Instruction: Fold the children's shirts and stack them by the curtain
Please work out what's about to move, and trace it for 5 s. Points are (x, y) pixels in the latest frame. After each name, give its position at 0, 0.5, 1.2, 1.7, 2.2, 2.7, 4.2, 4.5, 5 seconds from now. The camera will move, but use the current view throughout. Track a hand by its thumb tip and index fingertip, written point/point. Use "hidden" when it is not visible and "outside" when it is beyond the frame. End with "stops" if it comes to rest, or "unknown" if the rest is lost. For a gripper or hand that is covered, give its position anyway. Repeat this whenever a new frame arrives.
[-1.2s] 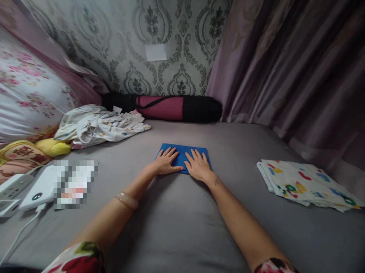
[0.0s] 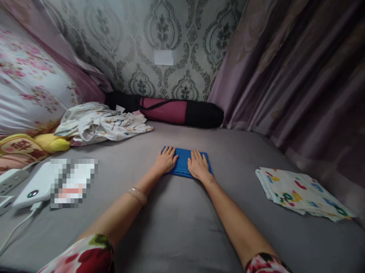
left hand: (178, 156)/(176, 149) (171, 156)/(170, 150) (156, 154)/(159, 147) (153, 154)/(157, 147) (152, 153)/(157, 147) (152, 150)/(156, 146) (166, 157)/(166, 153) (166, 155)/(160, 154) (168, 156)/(160, 159)
right hand: (189, 159)/(192, 151) (196, 159)/(199, 152) (190, 159)/(194, 152) (177, 156)/(183, 150) (168, 154)/(174, 147) (157, 155)/(162, 148) (196, 162)/(201, 155) (206, 158)/(206, 155) (205, 160)/(206, 164)

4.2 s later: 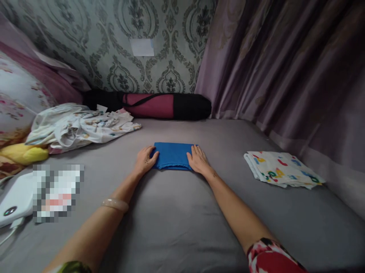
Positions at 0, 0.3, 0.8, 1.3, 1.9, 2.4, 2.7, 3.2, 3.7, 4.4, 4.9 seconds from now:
blue child's shirt: (174, 155) (176, 156) (177, 156) (177, 156) (240, 151) (277, 160) (280, 162) (271, 165) (262, 159) stops
left hand: (158, 152)/(157, 148) (157, 151)/(152, 151) (160, 152)/(152, 156) (166, 147)/(163, 149) (236, 142)/(231, 137) (268, 153)/(265, 143) (272, 161)/(268, 149) (259, 165)/(253, 156) (214, 151)/(214, 148) (190, 149)/(189, 146) (189, 150)/(187, 147)
right hand: (188, 153)/(193, 146) (197, 149)/(197, 146) (196, 151)/(198, 154) (197, 155)/(202, 155) (271, 148)/(269, 145) (315, 161)/(308, 153) (323, 161)/(310, 154) (317, 170)/(308, 161) (289, 156)/(292, 157) unknown

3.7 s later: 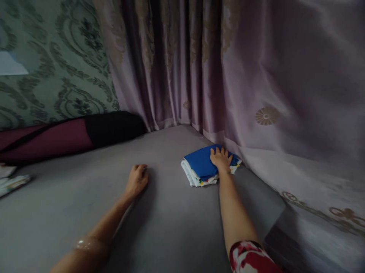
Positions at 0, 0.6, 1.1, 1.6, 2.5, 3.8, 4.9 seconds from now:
white lion-print long-sleeved shirt: hidden outside outside outside outside (98, 194) (131, 200)
left hand: (146, 171)/(148, 166) (112, 182)/(113, 177) (112, 184)/(111, 180) (70, 203)/(78, 194) outside (17, 219)/(33, 196) (8, 226)/(28, 217)

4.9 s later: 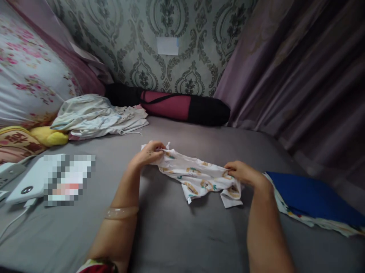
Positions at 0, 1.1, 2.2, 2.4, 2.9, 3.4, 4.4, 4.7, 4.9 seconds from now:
white lion-print long-sleeved shirt: (197, 176) (193, 178) (191, 172) (192, 170) (197, 161) (196, 136) (199, 133) (198, 132) (199, 139)
left hand: (162, 152)/(166, 152) (171, 154)/(169, 152) (170, 152)/(167, 155) (171, 147)/(169, 147) (172, 129)/(169, 127) (170, 85)/(166, 88) (167, 87)/(167, 90) (165, 87)/(166, 88) (158, 85)/(162, 86)
right hand: (228, 172)/(223, 175) (199, 172)/(197, 170) (204, 160)/(204, 163) (214, 155)/(210, 156) (235, 138)/(231, 135) (243, 99)/(239, 105) (241, 93)/(238, 99) (240, 91)/(241, 99) (246, 88)/(241, 99)

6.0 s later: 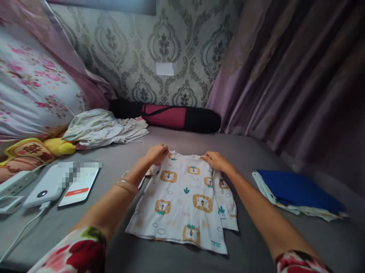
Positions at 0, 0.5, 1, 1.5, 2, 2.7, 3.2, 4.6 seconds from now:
white lion-print long-sleeved shirt: (182, 197) (183, 186) (182, 172) (182, 172) (182, 172) (183, 172) hidden (182, 171)
left hand: (167, 152)/(167, 154) (168, 147)/(167, 148) (170, 141)/(168, 143) (181, 152)/(181, 148) (180, 152)/(180, 147) (180, 152)/(179, 146) (180, 153)/(179, 146) (209, 160)/(208, 153)
right hand: (204, 157)/(204, 159) (201, 154)/(202, 155) (199, 147)/(201, 148) (186, 153)/(187, 148) (204, 152)/(204, 157) (222, 187)/(217, 187) unknown

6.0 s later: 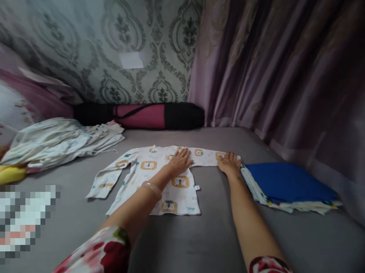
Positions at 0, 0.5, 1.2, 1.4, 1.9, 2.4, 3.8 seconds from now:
white lion-print long-sleeved shirt: (161, 179) (161, 179) (161, 179) (161, 179) (153, 181) (160, 176) (169, 175)
left hand: (192, 161)/(191, 153) (159, 180)/(160, 175) (145, 167)/(148, 161) (117, 163)/(117, 160) (100, 181)/(97, 183) (90, 179)/(96, 173) (85, 163)/(81, 164)
right hand: (222, 155)/(228, 153) (184, 162)/(185, 154) (167, 156)/(173, 148) (167, 156)/(173, 148) (150, 152)/(151, 150) (139, 154)/(140, 149) (137, 154)/(137, 150)

